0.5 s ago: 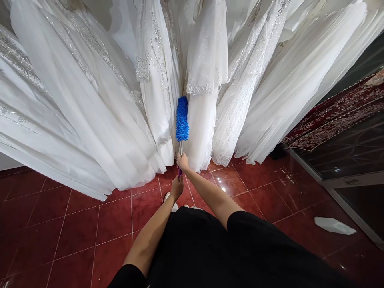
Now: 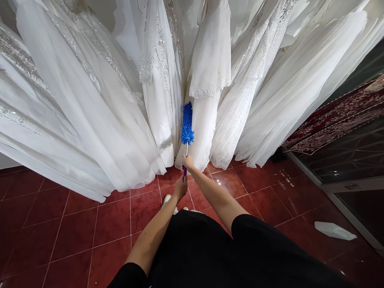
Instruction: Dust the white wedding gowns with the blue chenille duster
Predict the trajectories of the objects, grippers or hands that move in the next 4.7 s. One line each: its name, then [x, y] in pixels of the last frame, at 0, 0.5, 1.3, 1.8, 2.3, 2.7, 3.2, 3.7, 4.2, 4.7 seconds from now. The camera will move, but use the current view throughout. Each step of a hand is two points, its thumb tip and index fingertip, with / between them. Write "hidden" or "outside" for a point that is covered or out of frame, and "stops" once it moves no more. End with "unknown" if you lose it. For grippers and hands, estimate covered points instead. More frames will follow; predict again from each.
blue chenille duster with purple handle: [187, 134] [176, 133] [175, 118] [171, 103] [171, 6] outside outside [191, 2] [174, 24] [181, 33]
left hand: [187, 175]/[187, 181] [171, 189]/[170, 193] [157, 173]/[158, 176] [153, 162]/[153, 167] [155, 99]/[154, 109] [171, 65]/[172, 79] [180, 78]/[181, 90] [184, 63]/[183, 78] [174, 84]/[174, 95] [176, 102]/[177, 112]

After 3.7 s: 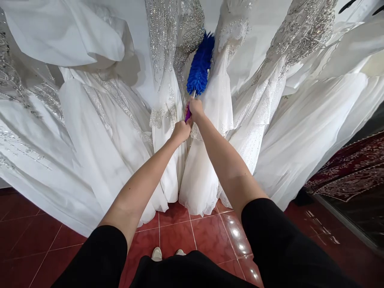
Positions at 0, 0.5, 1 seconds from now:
blue chenille duster with purple handle: [198, 77] [183, 91] [188, 99]
left hand: [191, 117]/[190, 128] [180, 134]/[180, 143] [180, 152]/[181, 160]

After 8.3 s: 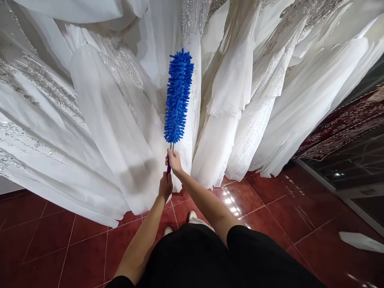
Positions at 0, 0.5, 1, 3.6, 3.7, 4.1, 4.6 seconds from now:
blue chenille duster with purple handle: [176, 116] [185, 151] [187, 121] [180, 143] [181, 123] [176, 56] [173, 77]
left hand: [169, 174]/[171, 175] [162, 193]/[163, 196] [171, 185]/[172, 187] unknown
right hand: [168, 149]/[169, 156] [169, 169]/[169, 176] [172, 161]/[174, 167] [185, 169]/[188, 174] [181, 154]/[184, 160] [177, 91]/[180, 100] [172, 91]/[172, 97]

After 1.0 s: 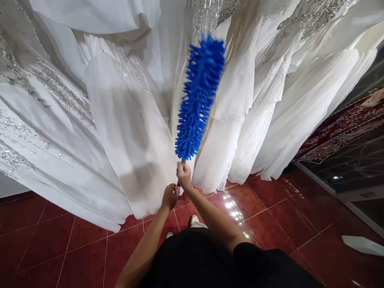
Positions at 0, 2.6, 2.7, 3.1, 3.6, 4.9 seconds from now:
blue chenille duster with purple handle: [192, 124] [185, 145] [187, 125] [186, 63] [180, 81] [174, 109]
right hand: [178, 162]/[181, 169] [190, 171]/[193, 176] [188, 155]/[190, 161] [185, 95]/[187, 103] [178, 95]/[179, 101] [175, 126]/[174, 131]

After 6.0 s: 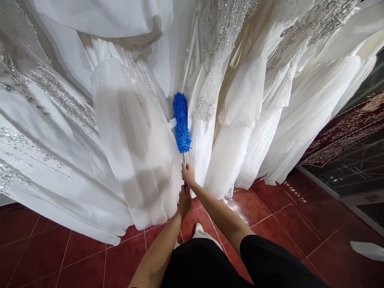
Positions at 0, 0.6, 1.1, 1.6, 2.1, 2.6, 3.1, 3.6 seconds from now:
blue chenille duster with purple handle: [183, 138] [189, 131] [196, 139] [169, 59] [159, 91] [158, 89] [151, 105] [158, 126]
left hand: [187, 187]/[189, 190] [177, 204]/[178, 207] [184, 213]/[184, 218] [162, 165]/[162, 173] [146, 160]/[148, 168] [156, 148]/[160, 155] [167, 161]/[171, 172] [166, 175]/[169, 187]
right hand: [183, 164]/[184, 170] [184, 148]/[186, 143] [192, 158]/[188, 162] [161, 110]/[155, 120] [149, 116]/[150, 125] [154, 110]/[154, 116] [152, 131]/[156, 130] [156, 149]/[161, 150]

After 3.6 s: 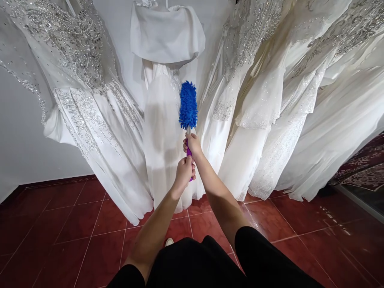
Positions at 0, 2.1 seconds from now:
blue chenille duster with purple handle: [188, 118] [200, 154]
left hand: [191, 152]/[192, 162] [197, 196]/[197, 202]
right hand: [184, 135]/[188, 136] [193, 173]/[195, 176]

